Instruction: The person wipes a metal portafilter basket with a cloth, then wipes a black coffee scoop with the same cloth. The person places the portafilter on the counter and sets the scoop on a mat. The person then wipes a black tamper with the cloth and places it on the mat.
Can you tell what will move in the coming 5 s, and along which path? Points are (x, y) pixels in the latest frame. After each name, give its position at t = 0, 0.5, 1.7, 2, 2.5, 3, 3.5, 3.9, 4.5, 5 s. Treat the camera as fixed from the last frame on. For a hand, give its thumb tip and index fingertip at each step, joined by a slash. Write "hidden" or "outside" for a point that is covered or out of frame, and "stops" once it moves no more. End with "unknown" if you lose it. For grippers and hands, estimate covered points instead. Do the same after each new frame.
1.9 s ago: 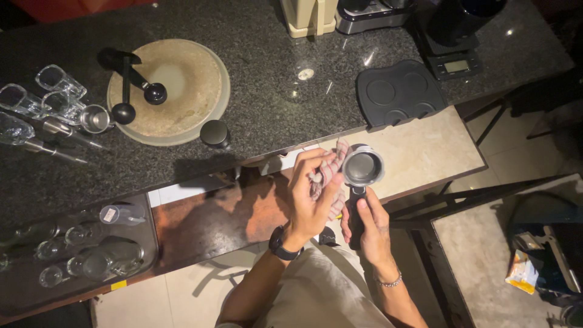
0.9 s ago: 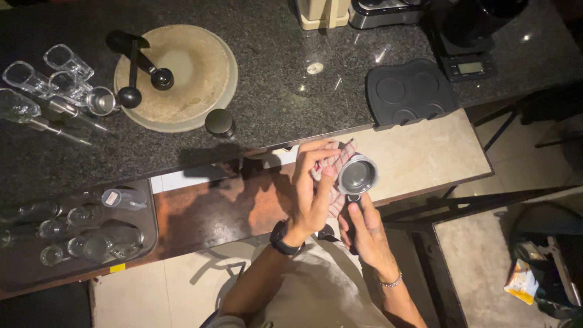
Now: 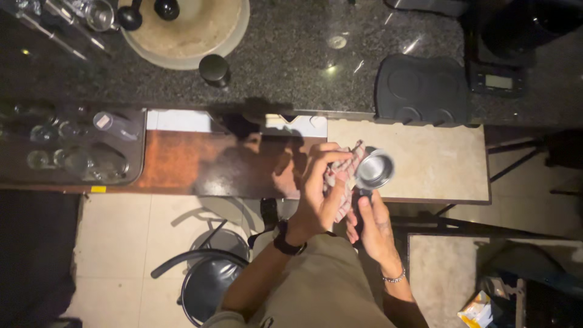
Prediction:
metal portafilter with black handle: (372, 176) (393, 183) (407, 179) (375, 173) (348, 155) (319, 127) (320, 127) (328, 134) (323, 144) (308, 154)
pink striped cloth: (342, 179) (361, 197) (391, 182) (361, 162) (328, 136) (297, 128) (294, 129) (305, 143) (276, 136) (270, 130)
left hand: (339, 176)/(345, 157) (361, 197)/(366, 179) (390, 182)/(395, 164) (363, 156)/(365, 141) (327, 162)/(327, 134) (292, 149)/(297, 123) (288, 155)/(292, 129) (292, 165)/(300, 141) (274, 140)/(275, 120) (267, 125)/(268, 104)
right hand: (364, 196)/(353, 193) (382, 207)/(367, 198) (395, 204)/(383, 185) (364, 198)/(352, 183) (335, 175)/(327, 153) (305, 163)/(315, 150) (304, 168)/(314, 147) (310, 176)/(319, 158) (304, 168)/(319, 147) (292, 177)/(314, 148)

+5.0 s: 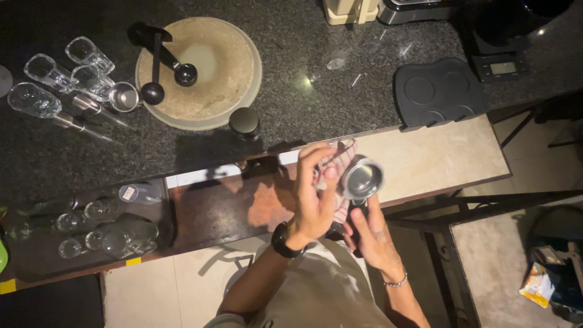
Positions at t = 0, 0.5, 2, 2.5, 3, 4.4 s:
metal portafilter with black handle: (362, 185) (360, 184) (377, 184) (367, 188) (371, 187) (375, 147)
pink striped cloth: (337, 175) (337, 176) (357, 179) (350, 175) (352, 184) (383, 190)
left hand: (332, 171)/(329, 152) (334, 173)/(332, 154) (358, 180)/(358, 160) (352, 174)/(353, 158) (352, 184)/(356, 167) (378, 209)/(386, 193)
right hand: (354, 211)/(363, 177) (358, 207)/(366, 177) (367, 211)/(359, 187) (360, 211)/(351, 194) (363, 208)/(356, 186) (409, 192)/(381, 161)

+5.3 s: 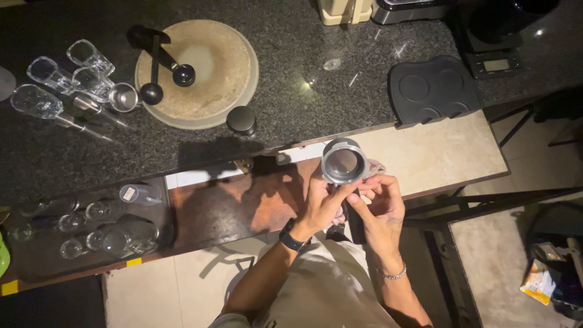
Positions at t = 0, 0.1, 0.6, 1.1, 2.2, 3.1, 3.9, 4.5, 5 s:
metal portafilter with black handle: (345, 171) (344, 170) (342, 164) (321, 155) (316, 153) (357, 167) (357, 169) (360, 168) (350, 162)
pink striped cloth: (370, 173) (371, 172) (366, 181) (351, 195) (369, 197) (375, 189) (380, 188) (383, 183) (371, 184)
left hand: (356, 182)/(355, 169) (355, 178)/(355, 169) (352, 176)/(354, 161) (335, 165)/(339, 156) (323, 162)/(327, 151) (363, 188)/(348, 147) (366, 190)/(349, 147) (366, 190)/(350, 147) (357, 182)/(343, 144)
right hand: (349, 198)/(367, 180) (356, 191)/(368, 183) (362, 187)/(363, 158) (348, 205)/(341, 177) (364, 200)/(378, 178) (366, 185)/(377, 173) (366, 186)/(376, 172) (373, 176)/(382, 164) (357, 181)/(366, 167)

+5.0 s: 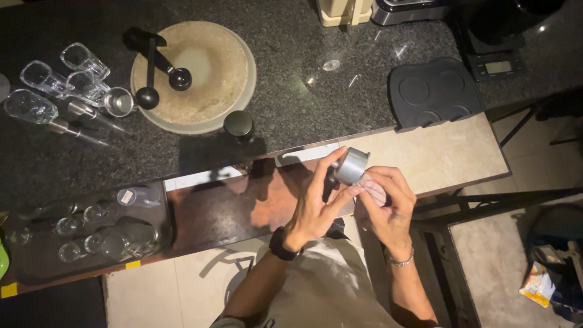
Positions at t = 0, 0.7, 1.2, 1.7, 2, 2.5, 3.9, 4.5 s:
metal portafilter with black handle: (351, 169) (304, 174) (304, 175) (390, 182) (439, 164) (568, 68) outside outside
pink striped cloth: (372, 190) (312, 81) (320, 94) stops
left hand: (357, 190)/(343, 150) (308, 184)/(294, 154) (306, 185)/(294, 155) (385, 196)/(378, 172) (441, 179)/(432, 148) (560, 85)/(564, 42) outside outside
right hand: (358, 188)/(367, 173) (317, 102)/(311, 78) (328, 144)/(332, 111) (394, 202)/(401, 180) (438, 182)/(444, 165) (555, 89)/(567, 69) outside outside

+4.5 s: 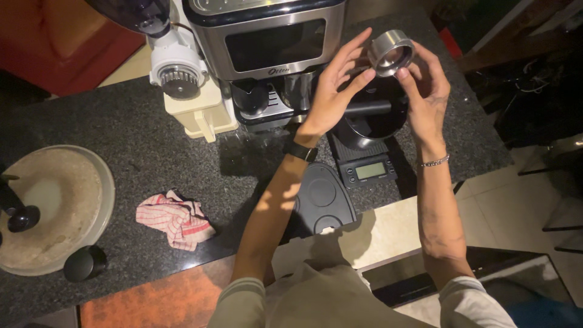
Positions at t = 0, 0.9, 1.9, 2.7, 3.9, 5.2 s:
left hand: (373, 76)/(366, 34) (406, 81)/(394, 35) (375, 74)/(354, 30) (302, 241)/(284, 205) outside/(45, 317) outside
right hand: (398, 71)/(409, 45) (415, 57)/(414, 52) (407, 70)/(414, 54) (375, 217)/(386, 191) (156, 283)/(150, 265) outside

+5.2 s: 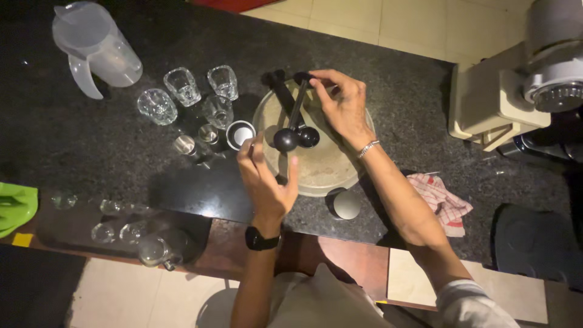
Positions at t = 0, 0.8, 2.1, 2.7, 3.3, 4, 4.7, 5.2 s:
pink striped cloth: (441, 202) (441, 202) (497, 314) outside outside outside outside outside
black coffee scoop with flat tamper end: (295, 111) (332, 206) (537, 289) (582, 320) (568, 327) (577, 319) outside (559, 320)
left hand: (293, 158)/(261, 135) (334, 231)/(336, 218) (539, 320)/(541, 302) outside/(582, 322) outside outside outside outside
right hand: (314, 81)/(312, 71) (398, 199)/(422, 162) (497, 319)/(509, 303) outside/(538, 327) outside/(510, 317) outside/(519, 323) outside/(531, 323) outside

